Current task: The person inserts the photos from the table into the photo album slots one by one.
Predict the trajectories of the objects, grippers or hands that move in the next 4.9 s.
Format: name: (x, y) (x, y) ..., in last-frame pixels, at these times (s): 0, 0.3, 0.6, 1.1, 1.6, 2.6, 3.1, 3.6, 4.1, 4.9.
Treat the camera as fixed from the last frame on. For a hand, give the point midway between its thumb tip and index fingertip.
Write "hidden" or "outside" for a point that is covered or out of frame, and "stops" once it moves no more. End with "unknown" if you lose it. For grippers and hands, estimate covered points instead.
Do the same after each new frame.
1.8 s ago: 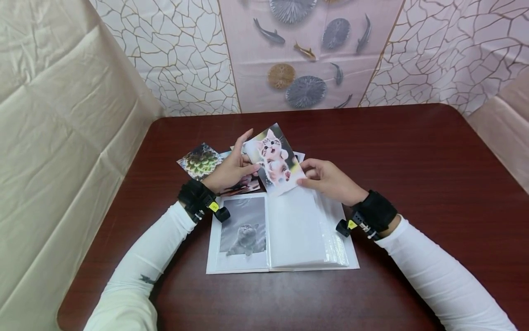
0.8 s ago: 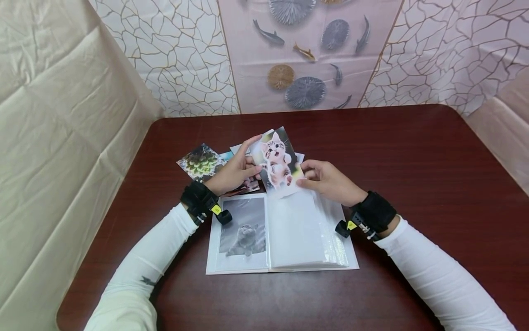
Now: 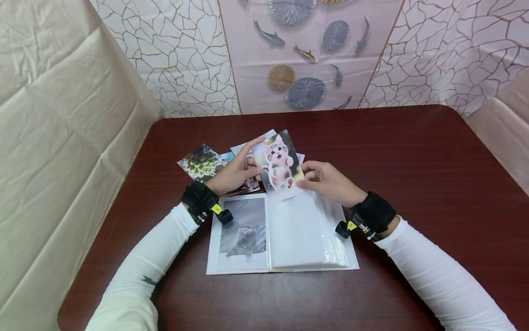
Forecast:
kitten photo: (279, 165) (280, 166) (281, 168) (284, 172) (286, 174) (287, 179) (288, 182) (288, 185) (289, 188) (289, 193)
left hand: (268, 153) (268, 153) (270, 155) (273, 158) (274, 159) (275, 162) (276, 164) (277, 166) (278, 168) (279, 172)

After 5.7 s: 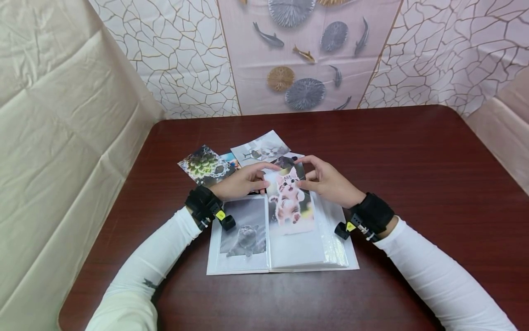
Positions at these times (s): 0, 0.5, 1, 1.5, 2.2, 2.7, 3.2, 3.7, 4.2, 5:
kitten photo: (289, 199) (290, 203) (291, 207) (291, 210) (292, 215) (292, 219) (293, 222) stops
left hand: (279, 176) (280, 179) (281, 181) (281, 182) (281, 185) (282, 187) stops
right hand: (301, 173) (301, 176) (301, 177) (301, 179) (301, 182) (302, 184) (302, 185) (301, 185) (301, 185) (302, 178)

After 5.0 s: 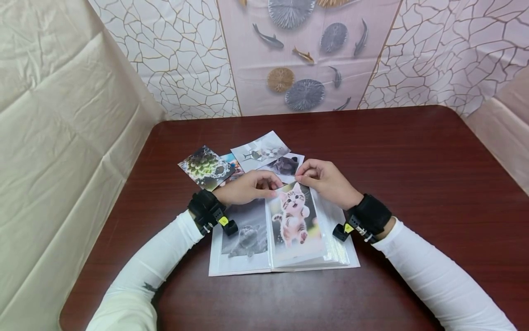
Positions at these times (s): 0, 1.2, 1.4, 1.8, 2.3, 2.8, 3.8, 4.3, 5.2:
kitten photo: (293, 223) (287, 219) (281, 217) (275, 219) hidden hidden hidden hidden hidden
left hand: (285, 191) (285, 183) (280, 185) (274, 184) (266, 182) (254, 186) (246, 194) stops
right hand: (302, 178) (295, 174) (294, 178) (295, 184) (296, 185) (297, 189) (297, 191) (295, 190) (290, 185)

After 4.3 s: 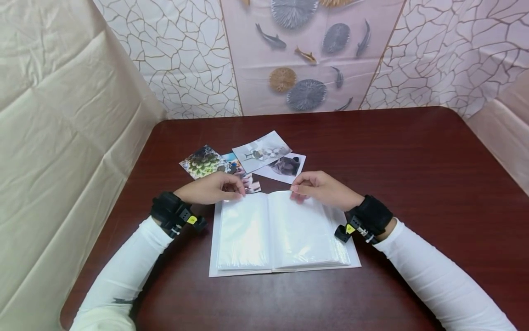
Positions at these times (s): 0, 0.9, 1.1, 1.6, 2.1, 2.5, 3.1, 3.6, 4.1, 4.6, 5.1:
black cat photo: (283, 167) (283, 167) (283, 167) (283, 167) (283, 167) (283, 167) (275, 169) (259, 169) (244, 171) stops
left hand: (248, 196) (248, 195) (248, 195) (248, 195) (248, 195) (248, 195) (248, 195) (247, 194) (249, 186) (252, 173) (253, 171)
right hand: (297, 190) (292, 184) (289, 174) (287, 155) (286, 152) (286, 151) (285, 153) (287, 145) (291, 151) (293, 155) (288, 163)

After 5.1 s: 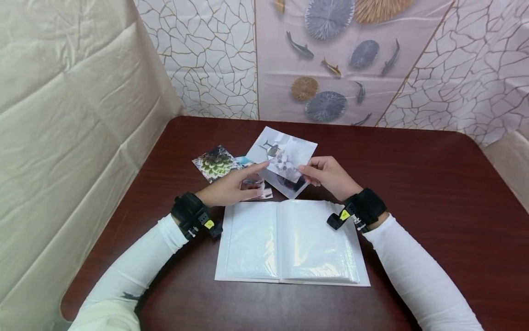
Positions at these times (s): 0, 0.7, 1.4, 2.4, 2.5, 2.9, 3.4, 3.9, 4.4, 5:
pale illustrated character photo: (281, 154) (274, 160) (267, 158) (271, 172) (273, 171) (277, 161) stops
left hand: (271, 177) (265, 168) (257, 168) (256, 166) (255, 164) (254, 179) (255, 197) stops
right hand: (306, 172) (299, 177) (298, 169) (294, 169) (296, 167) (301, 158) stops

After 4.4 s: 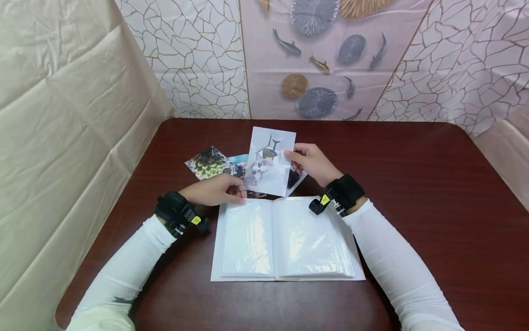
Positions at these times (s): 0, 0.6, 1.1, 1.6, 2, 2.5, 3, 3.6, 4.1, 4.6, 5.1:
left hand: (250, 201) (249, 200) (248, 201) (255, 198) (257, 196) (261, 195) (248, 199) stops

